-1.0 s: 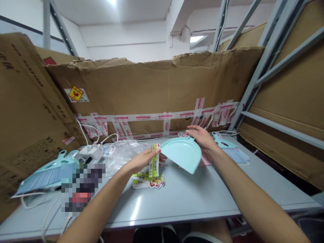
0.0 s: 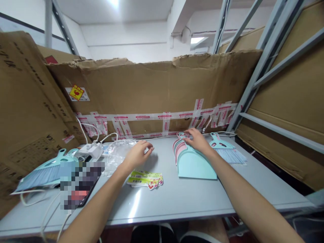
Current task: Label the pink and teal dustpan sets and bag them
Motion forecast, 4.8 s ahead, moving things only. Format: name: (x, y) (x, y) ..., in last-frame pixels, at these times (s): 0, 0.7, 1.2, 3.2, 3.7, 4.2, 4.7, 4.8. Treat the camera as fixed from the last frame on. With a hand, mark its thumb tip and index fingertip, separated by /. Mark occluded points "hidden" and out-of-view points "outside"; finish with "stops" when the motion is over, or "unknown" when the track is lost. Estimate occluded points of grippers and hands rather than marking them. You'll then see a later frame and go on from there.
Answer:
teal dustpan: (195, 163) (192, 153) (193, 156) (190, 159) stops
clear plastic bags: (120, 155) (127, 157) (128, 157) (149, 140) (149, 145) (151, 138) (118, 120) (97, 119)
left hand: (154, 149)/(154, 151) (141, 142)/(141, 143) (137, 140)/(137, 140) unknown
right hand: (183, 138)/(183, 133) (187, 143)/(185, 132) (188, 142)/(186, 133) (158, 139)/(161, 137) (156, 143)/(159, 142) (159, 137)/(163, 135) stops

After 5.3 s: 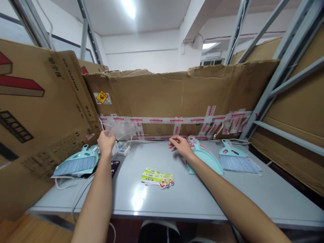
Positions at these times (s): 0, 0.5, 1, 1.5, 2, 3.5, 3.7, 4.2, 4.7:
teal dustpan: (207, 160) (207, 160) (206, 160) (192, 158) (182, 157) (206, 153) (206, 153) (201, 149) (178, 162)
stack of green and yellow label cards: (157, 179) (157, 179) (158, 179) (151, 169) (147, 164) (148, 165) (148, 166) (146, 162) (146, 160)
clear plastic bags: (119, 130) (116, 137) stops
pink dustpan: (194, 142) (194, 142) (194, 142) (181, 148) (175, 145) (207, 152) stops
left hand: (115, 134)/(109, 131) (134, 133)/(124, 120) (172, 183)/(169, 170) (156, 172)/(157, 162) (155, 153)/(156, 149) (156, 161)/(153, 160) (159, 163)/(154, 159) (151, 158)/(148, 153) (152, 159)/(152, 149)
right hand: (168, 139)/(170, 140) (182, 132)/(182, 134) (200, 143)/(200, 137) (192, 148)/(192, 144) (184, 150)/(183, 144) (202, 143)/(201, 141) (203, 143)/(201, 141) (204, 138)/(203, 138) (181, 151)/(179, 151)

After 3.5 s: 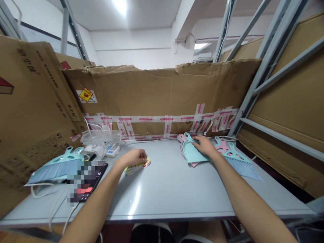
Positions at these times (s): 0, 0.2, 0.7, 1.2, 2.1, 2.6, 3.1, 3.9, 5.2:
teal brush with blue bristles: (240, 161) (240, 161) (240, 161) (240, 161) (240, 161) (232, 163) (223, 162) (182, 174) (164, 155)
teal dustpan: (194, 151) (194, 152) (189, 147) (165, 162) (166, 160) (161, 156) (163, 159) (160, 154) (159, 160)
stack of green and yellow label cards: (137, 166) (137, 167) (135, 163) (136, 161) (122, 158) stops
left hand: (146, 161)/(143, 160) (149, 164)/(145, 160) (141, 159)/(139, 154) (142, 160)/(143, 150) (156, 160)/(163, 156) (154, 153)/(156, 152) (153, 156)/(158, 155) (170, 167)/(172, 158) (155, 149)/(155, 144)
right hand: (192, 142)/(191, 139) (193, 141)/(192, 140) (194, 137)/(193, 137) (171, 151)/(170, 151) (220, 141)/(223, 140) (223, 142)/(228, 141) (208, 139)/(209, 136) (177, 149)/(178, 145) (172, 151)/(170, 147)

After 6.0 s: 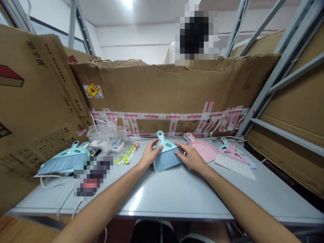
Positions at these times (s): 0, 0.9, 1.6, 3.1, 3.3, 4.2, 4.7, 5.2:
teal brush with blue bristles: (167, 153) (166, 152) (166, 155) (162, 159) (163, 159) (151, 150) (146, 147) (144, 148)
teal dustpan: (167, 156) (169, 153) (168, 156) (164, 160) (164, 161) (153, 150) (144, 149) (143, 150)
pink dustpan: (204, 149) (204, 149) (204, 149) (204, 149) (199, 153) (198, 151) (196, 147) (173, 156)
left hand: (163, 145)/(161, 140) (161, 143)/(160, 142) (162, 142)/(161, 144) (162, 146)/(158, 140) (157, 151)/(156, 137) (142, 144)/(148, 139) (160, 145)/(162, 143) (160, 150)/(163, 143)
right hand: (175, 152)/(172, 144) (182, 141)/(175, 141) (175, 150)/(173, 145) (183, 142)/(183, 143) (199, 138)/(198, 137) (203, 142)/(202, 142) (203, 137)/(202, 138) (188, 142)/(187, 143)

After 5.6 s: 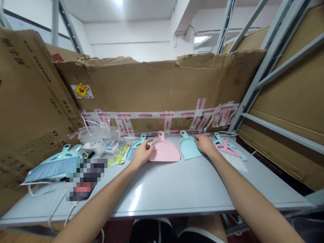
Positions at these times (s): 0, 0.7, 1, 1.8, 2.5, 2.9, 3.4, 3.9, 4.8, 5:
pink dustpan: (164, 150) (172, 158) (170, 155) (165, 149) (164, 150) (166, 147) (168, 149) stops
pink brush with white bristles: (228, 153) (223, 154) (222, 155) (177, 167) (169, 154) (176, 165) (177, 160) (177, 158) (176, 155) (176, 165)
teal dustpan: (190, 147) (197, 144) stops
left hand: (154, 146)/(154, 141) (159, 156)/(161, 149) (157, 152)/(161, 148) (174, 164)/(174, 152) (166, 151)/(165, 144) (167, 150)/(168, 147) (161, 152)/(165, 150) (161, 156)/(166, 155) stops

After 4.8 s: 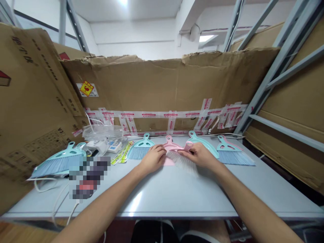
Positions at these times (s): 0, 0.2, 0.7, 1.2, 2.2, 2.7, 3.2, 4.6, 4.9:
pink dustpan: (171, 151) (172, 152) (171, 149) (171, 155) (175, 159) (170, 158) (166, 157) (173, 154) (171, 153)
pink brush with white bristles: (183, 157) (182, 167) (180, 161) (184, 144) (176, 145) (176, 152) (180, 149) (171, 152) (171, 153)
left hand: (163, 157)/(169, 155) (163, 156)/(169, 155) (163, 156)/(169, 154) (166, 154)/(169, 147) (168, 161)/(177, 152) (169, 161)/(179, 151) (159, 149)/(163, 150) (163, 148)/(161, 144) (161, 147)/(160, 145)
right hand: (178, 152)/(192, 158) (175, 163)/(190, 167) (176, 155)/(189, 161) (190, 134)/(192, 144) (183, 140)/(184, 148) (185, 142)/(184, 151) (186, 137)/(189, 146) (178, 147)/(179, 146) (179, 148)/(180, 145)

